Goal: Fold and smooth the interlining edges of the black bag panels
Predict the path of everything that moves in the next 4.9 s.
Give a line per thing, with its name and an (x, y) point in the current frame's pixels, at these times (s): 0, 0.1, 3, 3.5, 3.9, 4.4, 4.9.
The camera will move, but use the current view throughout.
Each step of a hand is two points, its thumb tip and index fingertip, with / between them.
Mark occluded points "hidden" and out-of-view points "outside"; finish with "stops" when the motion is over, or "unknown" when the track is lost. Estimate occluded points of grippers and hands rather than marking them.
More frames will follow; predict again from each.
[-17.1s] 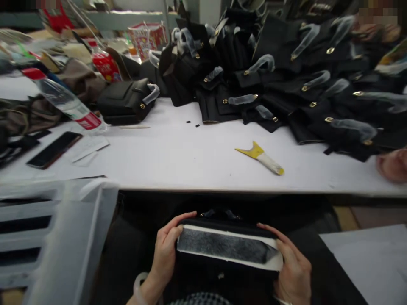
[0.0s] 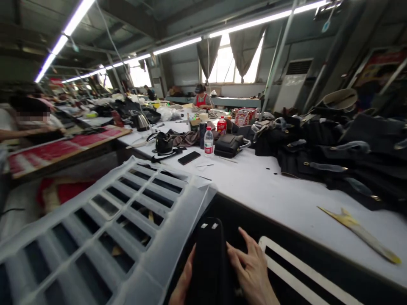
black bag with white-edged base: (223, 284) (229, 283) (231, 265) (234, 277) (243, 269) (238, 289) (235, 287)
black oblong bag panel: (209, 264) (213, 264) (245, 270) (250, 269) (247, 272) (243, 275) (239, 272)
left hand: (189, 254)/(197, 245) (190, 253)/(198, 241) (224, 228)/(247, 246) (243, 239)/(247, 242) (233, 230)/(246, 236) (240, 238)/(243, 237) (235, 236)/(237, 231)

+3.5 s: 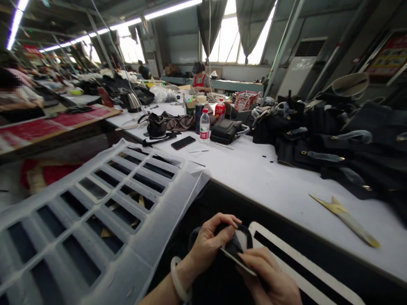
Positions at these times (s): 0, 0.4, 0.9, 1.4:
black bag with white-edged base: (219, 264) (230, 257) (223, 275) (220, 273)
black oblong bag panel: (237, 257) (233, 259) (229, 261) (226, 258)
left hand: (232, 228)/(236, 230) (223, 218)/(236, 223) (229, 226)/(232, 225) (224, 223)/(227, 218)

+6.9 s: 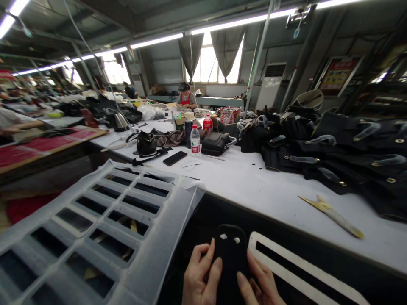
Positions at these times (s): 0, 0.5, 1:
black bag with white-edged base: (226, 288) (235, 282) (237, 277)
black oblong bag panel: (229, 269) (245, 271) (241, 265)
left hand: (218, 259)/(218, 240) (235, 268)/(234, 240) (238, 251)/(237, 226)

